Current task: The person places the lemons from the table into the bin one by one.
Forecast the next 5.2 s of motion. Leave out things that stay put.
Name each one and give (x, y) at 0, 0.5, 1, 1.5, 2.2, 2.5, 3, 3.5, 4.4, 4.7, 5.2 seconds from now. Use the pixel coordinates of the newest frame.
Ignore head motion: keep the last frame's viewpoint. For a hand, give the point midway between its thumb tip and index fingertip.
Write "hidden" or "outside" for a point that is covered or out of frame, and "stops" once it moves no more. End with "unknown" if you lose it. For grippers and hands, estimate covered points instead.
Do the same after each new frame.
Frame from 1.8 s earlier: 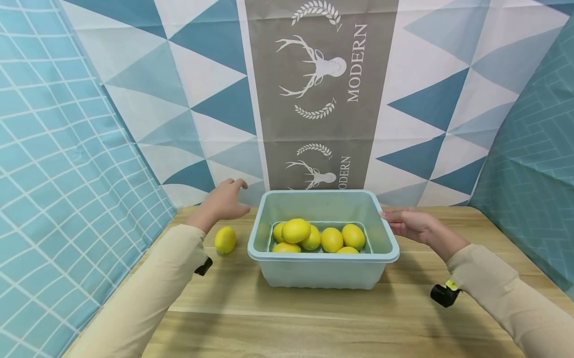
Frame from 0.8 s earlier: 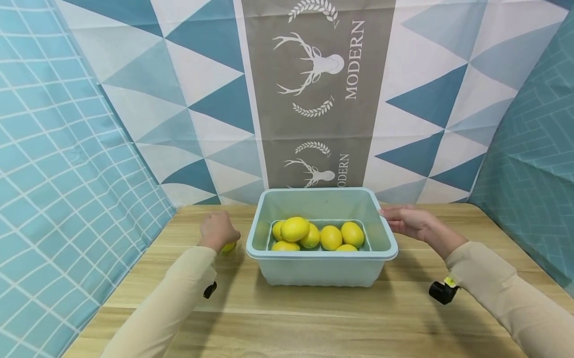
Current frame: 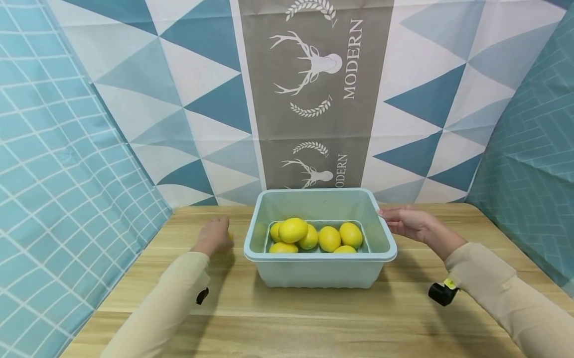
yellow lemon: (221, 242) (221, 241) (222, 242) (222, 244) (221, 243) (220, 240) (220, 236) (219, 234) (225, 231) (226, 229) (232, 225)

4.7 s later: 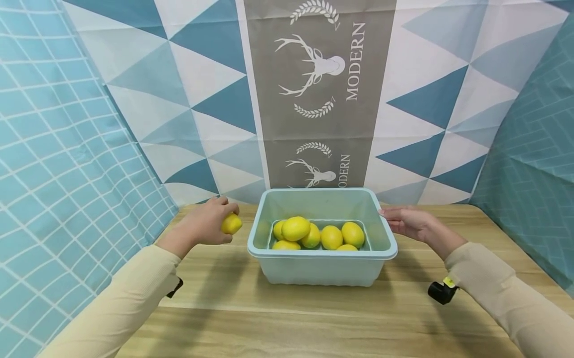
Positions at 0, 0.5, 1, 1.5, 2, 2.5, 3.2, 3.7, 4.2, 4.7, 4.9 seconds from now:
yellow lemon: (231, 224) (236, 221) (242, 219) (249, 214) (260, 208) (268, 204) (289, 194) (314, 198) (339, 209) (344, 241) (344, 241)
left hand: (225, 229) (230, 226) (235, 223) (244, 219) (254, 213) (262, 209) (285, 199) (311, 204) (337, 216) (340, 205) (322, 202)

